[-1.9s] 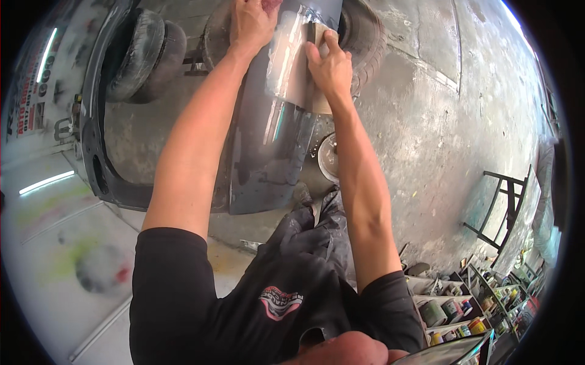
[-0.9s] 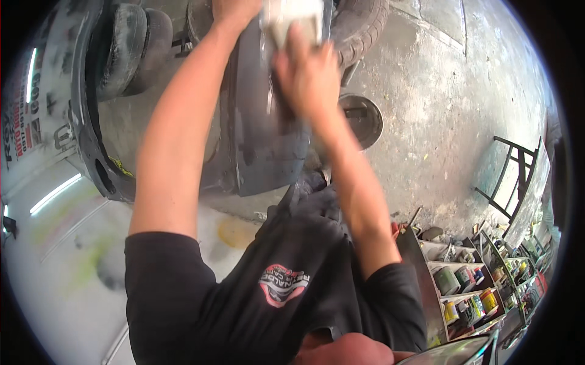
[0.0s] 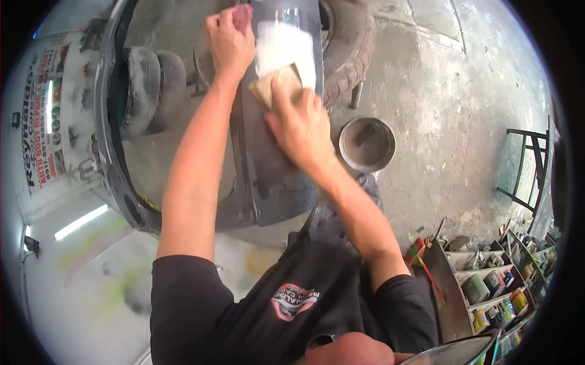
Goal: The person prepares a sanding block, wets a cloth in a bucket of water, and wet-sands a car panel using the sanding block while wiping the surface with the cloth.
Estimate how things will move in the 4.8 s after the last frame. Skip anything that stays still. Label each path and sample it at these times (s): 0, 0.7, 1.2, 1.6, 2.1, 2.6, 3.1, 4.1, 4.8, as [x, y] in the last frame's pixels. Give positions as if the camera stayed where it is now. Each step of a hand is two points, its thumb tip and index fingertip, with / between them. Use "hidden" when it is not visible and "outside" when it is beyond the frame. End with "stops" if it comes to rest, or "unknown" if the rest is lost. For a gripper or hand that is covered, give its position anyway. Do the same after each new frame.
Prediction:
tan sandpaper-wrapped sanding block: [291, 108] [336, 62] [319, 59] [307, 132] [298, 119] [299, 109] [304, 70] [329, 65] [306, 138]
pink cloth: [241, 16] [265, 3] [248, 10] [244, 13] [243, 12] [242, 11] [244, 7] [257, 5] [240, 12]
left hand: [249, 23]/[239, 12] [273, 4]/outside [260, 10]/[247, 3] [255, 15]/[242, 6] [252, 12]/[240, 5] [253, 13]/[241, 6] [254, 6]/[245, 3] [267, 12]/[256, 1] [251, 13]/[241, 8]
right hand: [271, 116]/[275, 80] [323, 42]/[338, 28] [302, 43]/[318, 23] [283, 135]/[291, 101] [277, 126]/[280, 92] [276, 115]/[284, 81] [282, 68]/[287, 39] [315, 42]/[334, 26] [286, 138]/[297, 101]

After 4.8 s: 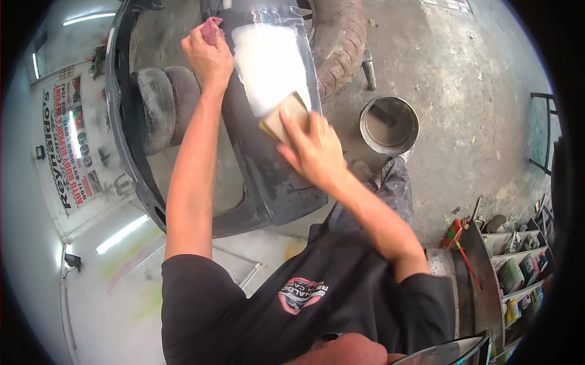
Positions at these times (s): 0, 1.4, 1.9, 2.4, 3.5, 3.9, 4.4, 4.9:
tan sandpaper-wrapped sanding block: [302, 137] [303, 134] [308, 136] [312, 127] [300, 56] [301, 55] [301, 63] [299, 99]
pink cloth: [210, 30] [206, 33] [217, 35] [217, 32] [224, 29] [226, 28] [225, 31] [218, 37]
left hand: [220, 28]/[211, 26] [219, 30]/[205, 30] [232, 32]/[215, 35] [229, 32]/[216, 34] [235, 28]/[220, 29] [239, 26]/[224, 25] [237, 28]/[221, 27] [230, 33]/[216, 34]
right hand: [282, 140]/[283, 102] [285, 138]/[295, 100] [284, 133]/[297, 94] [288, 128]/[302, 89] [278, 62]/[298, 31] [278, 38]/[301, 22] [278, 47]/[300, 30] [278, 91]/[300, 60]

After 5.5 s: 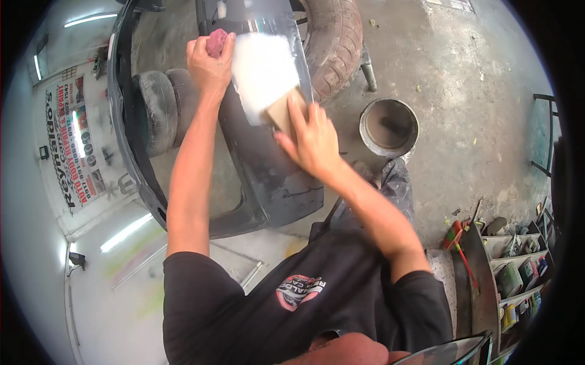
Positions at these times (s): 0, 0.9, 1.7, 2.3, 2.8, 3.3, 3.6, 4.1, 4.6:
tan sandpaper-wrapped sanding block: [300, 130] [288, 132] [286, 103] [285, 129] [287, 120] [294, 114] [296, 124] [297, 134] [309, 148]
right hand: [281, 137]/[291, 98] [272, 146]/[273, 105] [267, 107]/[264, 73] [271, 141]/[257, 107] [271, 130]/[262, 94] [275, 112]/[281, 78] [279, 131]/[281, 95] [282, 145]/[288, 107] [289, 156]/[298, 120]

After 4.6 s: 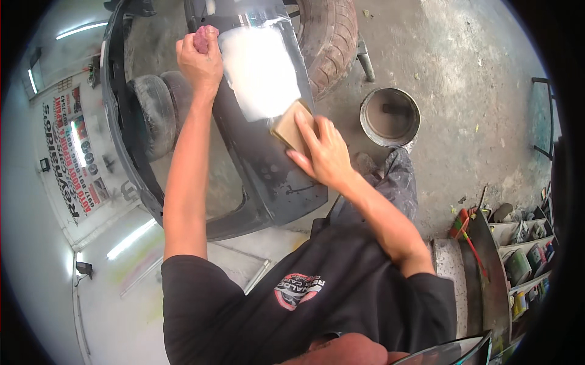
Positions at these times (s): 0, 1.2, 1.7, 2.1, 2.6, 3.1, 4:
tan sandpaper-wrapped sanding block: [309, 141] [278, 59] [283, 69] [284, 63] [288, 55] [284, 49] [300, 50]
pink cloth: [203, 39] [209, 40] [210, 42] [212, 36] [218, 33] [214, 30] [216, 22]
left hand: [211, 30]/[208, 36] [220, 33]/[208, 41] [220, 38]/[210, 43] [223, 31]/[212, 34] [232, 25]/[219, 32] [223, 19]/[214, 29] [225, 13]/[217, 24]
right hand: [289, 150]/[296, 112] [257, 51]/[273, 23] [261, 67]/[272, 34] [259, 52]/[275, 19] [265, 47]/[277, 15] [259, 42]/[259, 13] [273, 40]/[281, 11]

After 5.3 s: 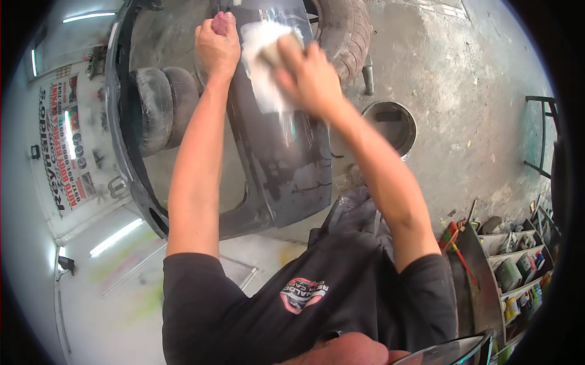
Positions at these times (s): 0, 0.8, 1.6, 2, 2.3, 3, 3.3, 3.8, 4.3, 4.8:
tan sandpaper-wrapped sanding block: [298, 77] [306, 135] [302, 79] [299, 53] [294, 113] [299, 45] [291, 87] [301, 72] [306, 63] [308, 56]
pink cloth: [220, 24] [217, 31] [220, 31] [226, 24] [222, 28] [236, 16] [222, 24] [225, 19] stops
left hand: [231, 15]/[225, 25] [230, 23]/[219, 32] [235, 21]/[222, 31] [238, 14]/[229, 26] [224, 16]/[230, 29] [232, 5]/[240, 18] [221, 13]/[228, 25] [226, 10]/[234, 21] [226, 10]/[236, 22] [230, 6]/[236, 16]
right hand: [279, 75]/[282, 44] [285, 141]/[288, 103] [281, 67]/[295, 40] [276, 43]/[288, 17] [277, 116]/[264, 84] [275, 42]/[272, 14] [273, 90]/[266, 59] [274, 64]/[277, 33] [278, 51]/[289, 22] [285, 43]/[293, 17]

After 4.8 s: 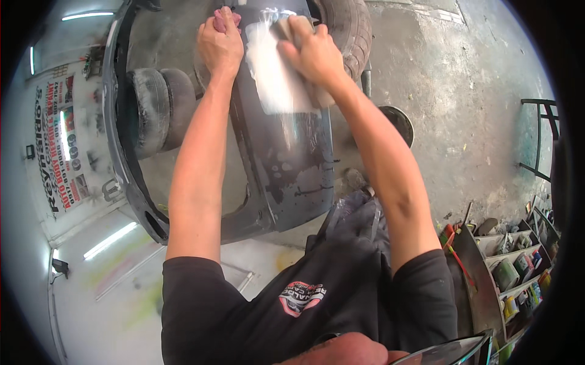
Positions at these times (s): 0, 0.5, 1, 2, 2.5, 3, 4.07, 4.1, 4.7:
tan sandpaper-wrapped sanding block: [305, 59] [305, 60] [304, 64] [297, 61] [295, 74] [283, 92] [292, 107] [294, 87] [308, 50]
pink cloth: [224, 21] [222, 21] [222, 24] [221, 25] [220, 27] [216, 31] [215, 29] [217, 26] [232, 17]
left hand: [227, 8]/[233, 19] [226, 9]/[234, 21] [226, 11]/[233, 24] [224, 14]/[233, 27] [221, 17]/[229, 30] [220, 19]/[227, 32] [221, 16]/[224, 26] [222, 15]/[225, 25] [239, 6]/[243, 19]
right hand: [282, 47]/[290, 20] [282, 44]/[293, 21] [282, 48]/[297, 24] [275, 50]/[290, 29] [273, 66]/[279, 38] [263, 89]/[253, 63] [272, 99]/[265, 67] [273, 87]/[267, 54] [283, 31]/[293, 7]

